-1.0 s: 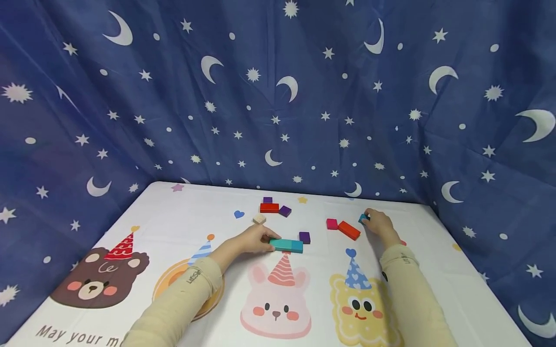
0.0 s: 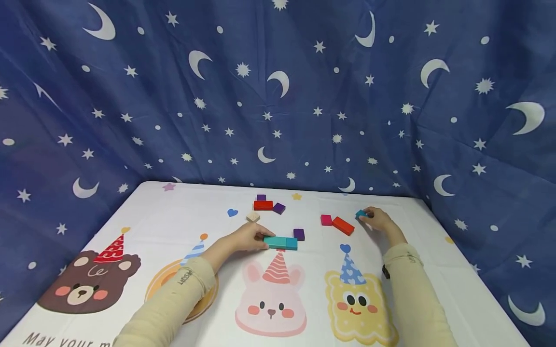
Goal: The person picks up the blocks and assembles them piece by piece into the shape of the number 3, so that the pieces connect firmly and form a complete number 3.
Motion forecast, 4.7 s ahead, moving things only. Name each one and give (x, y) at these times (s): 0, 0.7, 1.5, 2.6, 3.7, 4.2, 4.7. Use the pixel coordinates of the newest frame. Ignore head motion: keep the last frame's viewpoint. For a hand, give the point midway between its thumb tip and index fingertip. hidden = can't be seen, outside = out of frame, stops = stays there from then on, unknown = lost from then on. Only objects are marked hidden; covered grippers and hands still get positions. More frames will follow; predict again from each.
small blue block: (358, 210) (355, 203) (346, 201) (336, 209) (328, 220) (323, 230) (316, 246)

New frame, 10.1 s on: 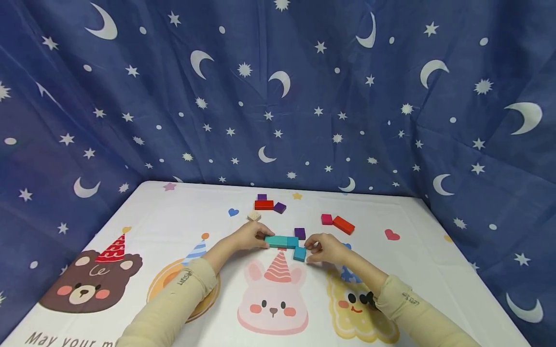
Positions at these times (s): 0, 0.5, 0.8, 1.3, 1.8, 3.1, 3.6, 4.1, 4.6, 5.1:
right hand: (305, 254) (306, 252) (307, 248) (311, 243) (315, 234) (322, 219) (316, 218) (324, 218) stops

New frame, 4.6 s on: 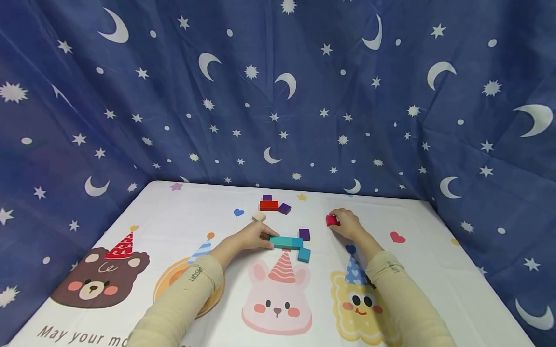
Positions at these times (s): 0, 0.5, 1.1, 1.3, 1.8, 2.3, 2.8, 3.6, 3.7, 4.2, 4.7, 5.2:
small pink block: (331, 220) (331, 220) (328, 220) (327, 221) (327, 229) (320, 244) (316, 248) (303, 263) stops
right hand: (330, 221) (329, 221) (326, 223) (325, 223) (326, 230) (319, 245) (314, 249) (301, 266) (300, 267) (298, 272) stops

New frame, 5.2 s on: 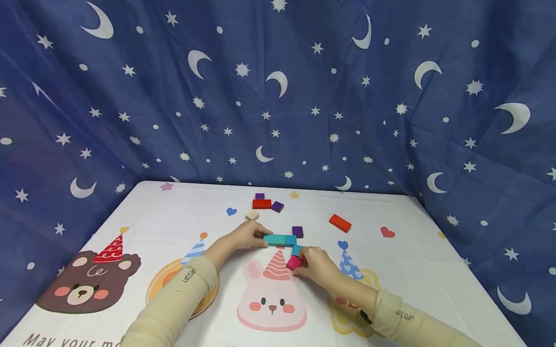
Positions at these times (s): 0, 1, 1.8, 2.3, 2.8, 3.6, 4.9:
left hand: (269, 240) (269, 240) (269, 239) (269, 237) (268, 232) (260, 218) (250, 210)
right hand: (295, 268) (295, 268) (296, 267) (300, 262) (304, 251) (313, 237) (333, 217)

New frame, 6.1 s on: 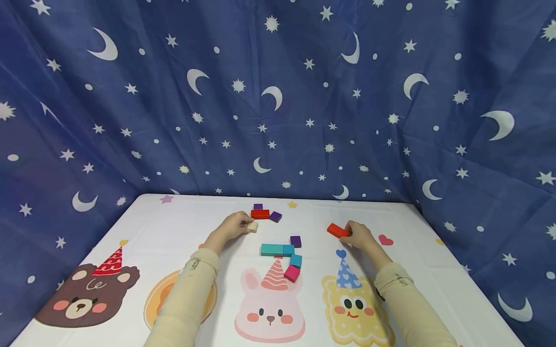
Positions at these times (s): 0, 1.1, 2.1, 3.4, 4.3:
long orange-red block: (338, 231) (334, 229) (313, 231) (273, 260) (270, 275)
small natural wood block: (252, 227) (249, 229) (242, 244) (239, 260) (239, 269)
left hand: (251, 226) (248, 232) (241, 245) (240, 263) (239, 271)
right hand: (342, 237) (338, 234) (319, 236) (280, 262) (274, 276)

